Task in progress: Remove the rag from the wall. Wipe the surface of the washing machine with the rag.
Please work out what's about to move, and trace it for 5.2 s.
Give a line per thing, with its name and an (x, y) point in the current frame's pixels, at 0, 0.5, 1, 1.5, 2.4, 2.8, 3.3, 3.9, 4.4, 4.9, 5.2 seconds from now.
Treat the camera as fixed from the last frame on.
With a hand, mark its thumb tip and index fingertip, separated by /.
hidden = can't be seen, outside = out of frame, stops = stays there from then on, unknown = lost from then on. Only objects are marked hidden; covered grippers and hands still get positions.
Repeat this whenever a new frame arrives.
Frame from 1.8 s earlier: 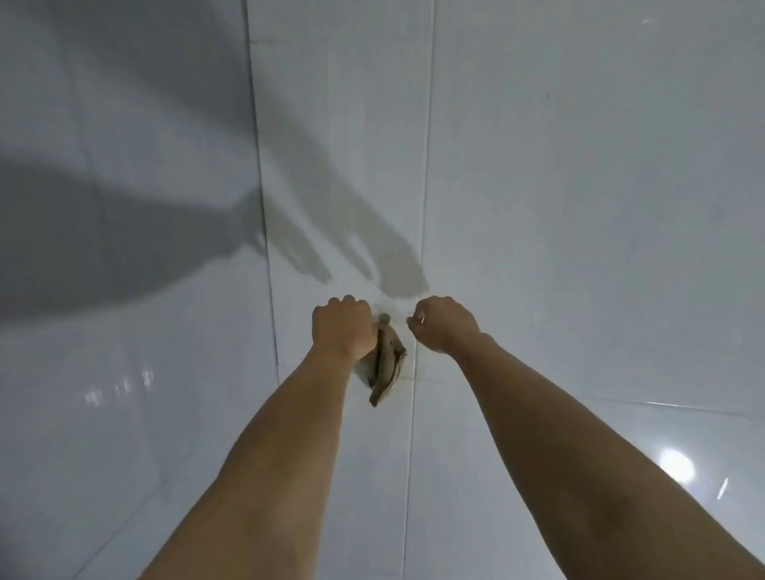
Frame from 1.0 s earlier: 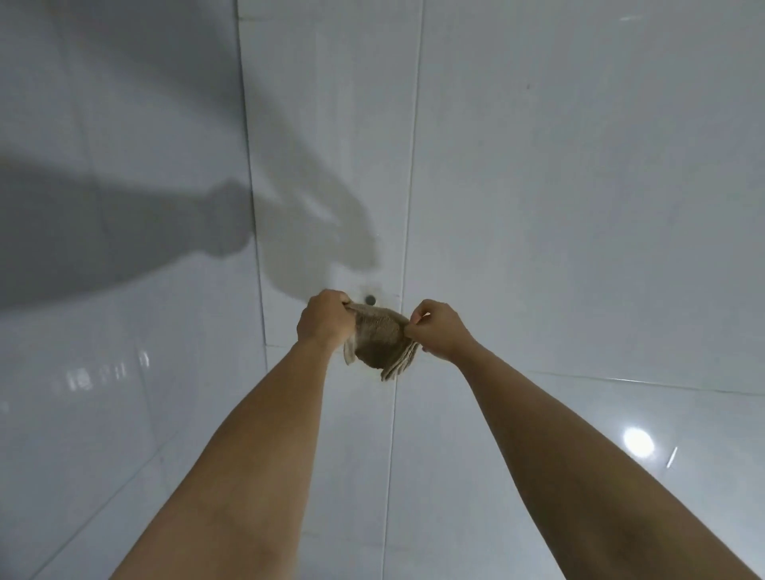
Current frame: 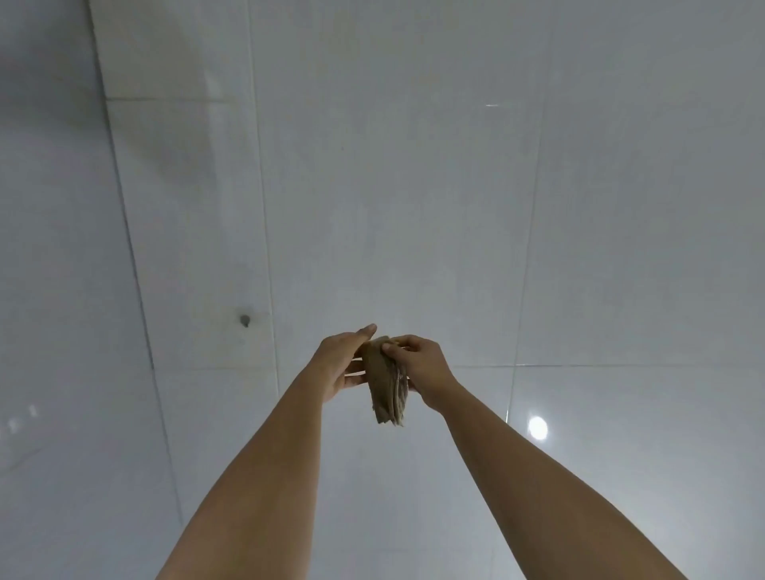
brown rag: (386, 379) (429, 436) (424, 454) outside outside outside outside outside outside outside outside
left hand: (377, 332)/(377, 343) (425, 403)/(423, 402) (404, 421)/(405, 420) outside outside outside outside outside outside outside outside
right hand: (385, 347)/(384, 348) (439, 406)/(430, 413) (429, 435)/(412, 441) outside outside outside outside outside outside outside outside

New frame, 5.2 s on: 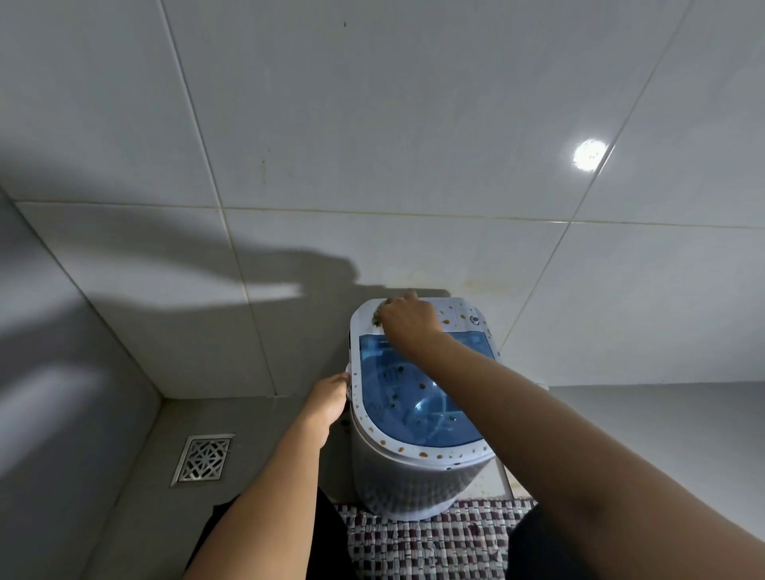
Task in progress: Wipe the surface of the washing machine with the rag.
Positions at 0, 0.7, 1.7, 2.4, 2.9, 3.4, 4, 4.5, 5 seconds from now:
brown rag: (384, 312) (423, 295) (454, 313) (464, 316) (477, 312) (489, 331) (494, 340) (501, 354) (517, 388)
right hand: (400, 321)/(388, 310) (440, 303)/(427, 292) (475, 327)/(458, 313) (485, 326)/(473, 314) (483, 321)/(479, 318) (494, 342)/(483, 336) (499, 349)/(492, 351) (501, 361)/(495, 358) (518, 393)/(510, 392)

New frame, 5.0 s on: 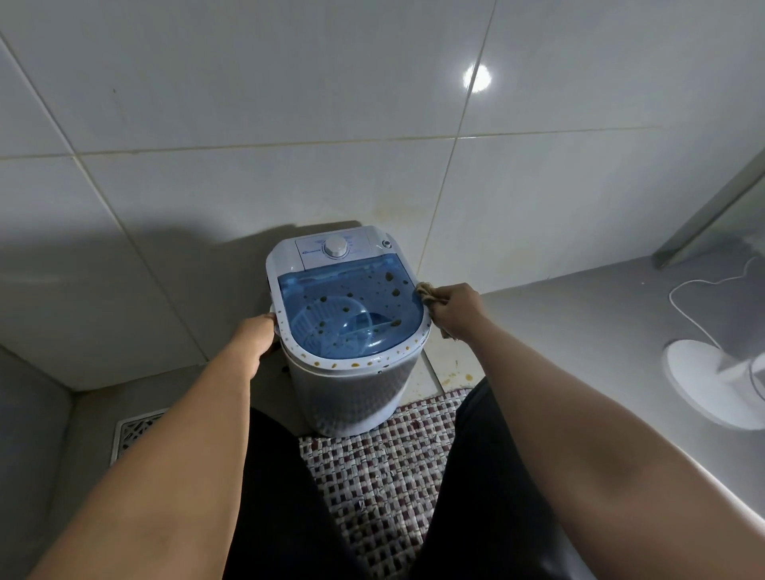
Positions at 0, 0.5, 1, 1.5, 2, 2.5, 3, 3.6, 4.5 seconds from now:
brown rag: (428, 294) (432, 306) (433, 313) (431, 305) (423, 271) (427, 300) (424, 324) (387, 352) (308, 346)
right hand: (429, 298)/(424, 299) (434, 316)/(429, 309) (439, 325)/(427, 315) (425, 305)/(432, 309) (420, 274)/(415, 268) (426, 298)/(423, 296) (422, 326)/(422, 319) (377, 362)/(378, 355) (307, 358)/(304, 347)

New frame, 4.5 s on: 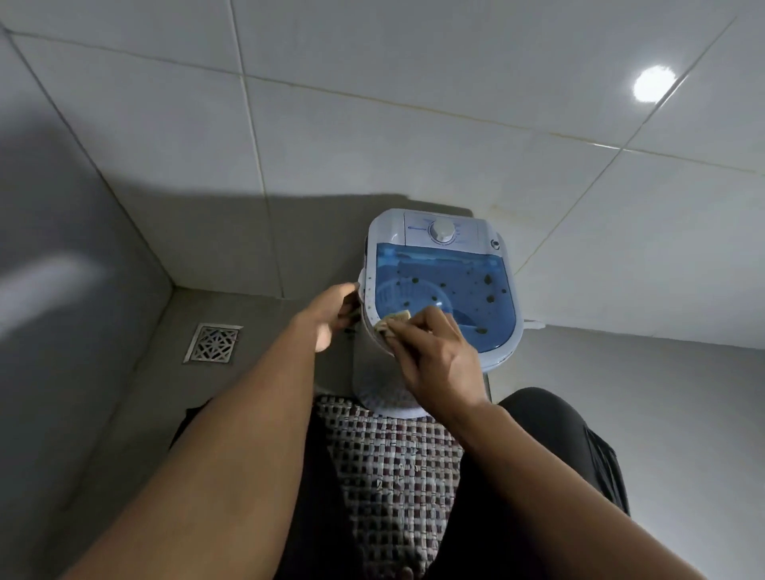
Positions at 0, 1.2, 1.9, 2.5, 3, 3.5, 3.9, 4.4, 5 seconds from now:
brown rag: (393, 324) (356, 295) (357, 290) (355, 274) (361, 243) (394, 216) (396, 261) (415, 298) (412, 257)
left hand: (366, 288)/(371, 299) (338, 287)/(365, 304) (328, 269)/(369, 308) (326, 271)/(367, 307) (366, 297)/(371, 313) (361, 296)/(358, 311) (362, 295)/(358, 306) (365, 293)/(371, 304) (363, 289)/(366, 302)
right hand: (390, 336)/(389, 324) (355, 297)/(352, 295) (359, 289)/(358, 283) (353, 277)/(353, 275) (366, 242)/(353, 243) (407, 235)/(396, 214) (415, 272)/(390, 259) (434, 323)/(413, 297) (426, 269)/(408, 250)

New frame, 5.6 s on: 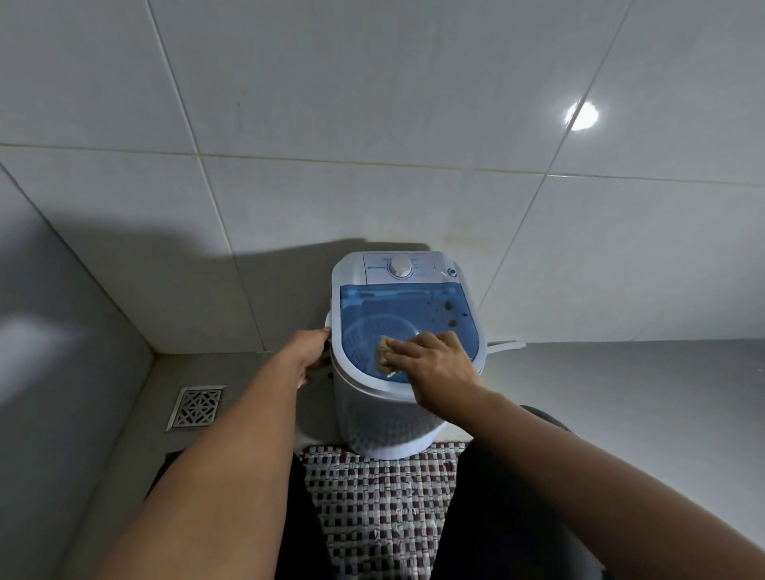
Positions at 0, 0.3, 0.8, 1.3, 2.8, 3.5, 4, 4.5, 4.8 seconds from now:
brown rag: (388, 355) (408, 318) (456, 281) (450, 302) (443, 314) (433, 307) (371, 292) (363, 318) (390, 358)
right hand: (415, 380)/(388, 360) (425, 338)/(404, 317) (465, 291)/(457, 283) (464, 319)/(448, 306) (454, 333)/(438, 321) (448, 325)/(430, 305) (350, 295)/(334, 284) (358, 329)/(335, 308) (383, 381)/(363, 365)

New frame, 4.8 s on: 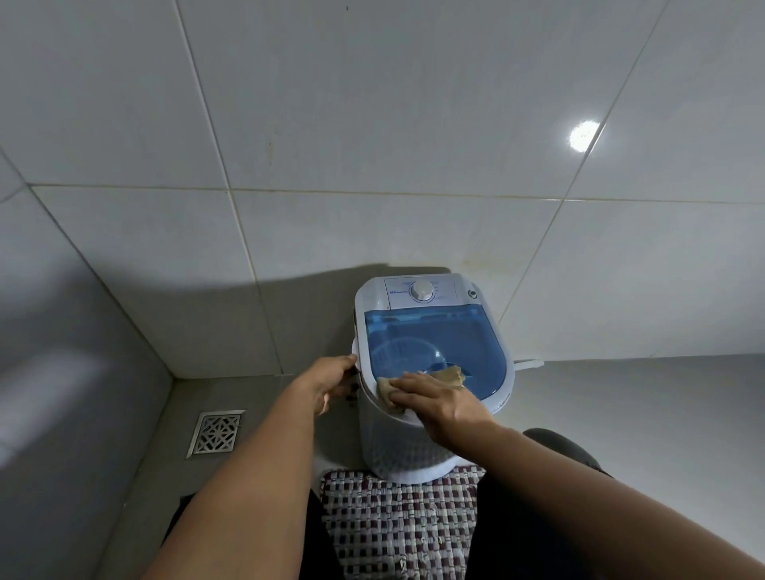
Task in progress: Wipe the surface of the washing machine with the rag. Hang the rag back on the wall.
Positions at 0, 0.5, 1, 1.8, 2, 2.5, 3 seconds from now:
brown rag: (418, 385) (394, 291) (423, 348) outside outside hidden hidden
left hand: (357, 362)/(366, 369) (357, 356)/(362, 366) (371, 313)/(378, 310) outside outside unknown
right hand: (411, 409)/(392, 392) (402, 299)/(389, 290) (421, 328)/(409, 322) outside outside unknown

